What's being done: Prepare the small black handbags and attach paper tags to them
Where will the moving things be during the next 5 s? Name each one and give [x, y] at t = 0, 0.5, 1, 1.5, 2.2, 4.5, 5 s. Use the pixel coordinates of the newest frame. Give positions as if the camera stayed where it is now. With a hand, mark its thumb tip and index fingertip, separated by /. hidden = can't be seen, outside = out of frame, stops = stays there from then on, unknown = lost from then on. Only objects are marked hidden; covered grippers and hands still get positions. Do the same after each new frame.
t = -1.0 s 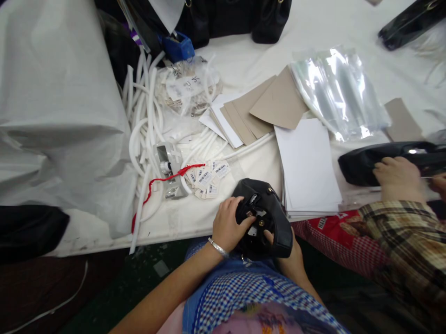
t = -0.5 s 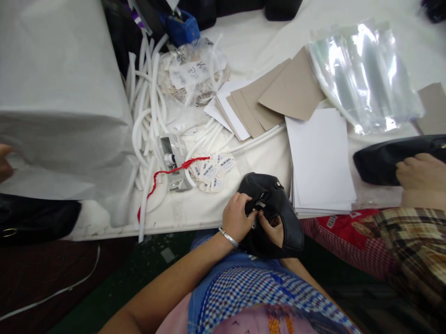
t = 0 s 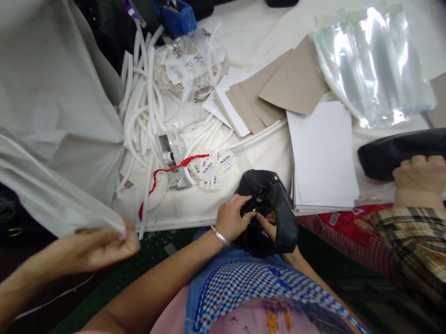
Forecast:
small black handbag: [267, 212] [260, 207] [261, 206] [263, 208] [258, 207] stops
left hand: [255, 212]/[253, 199] [245, 206]/[247, 203] [254, 208]/[254, 205] [258, 201]/[256, 205] [246, 206]/[243, 205] [240, 205]/[241, 196] [244, 207]/[241, 198]
right hand: [259, 215]/[262, 216] [262, 218]/[265, 209] [263, 219]/[265, 205] [265, 218]/[267, 208] [265, 218]/[266, 207] [255, 213]/[259, 211] [250, 217]/[254, 215]

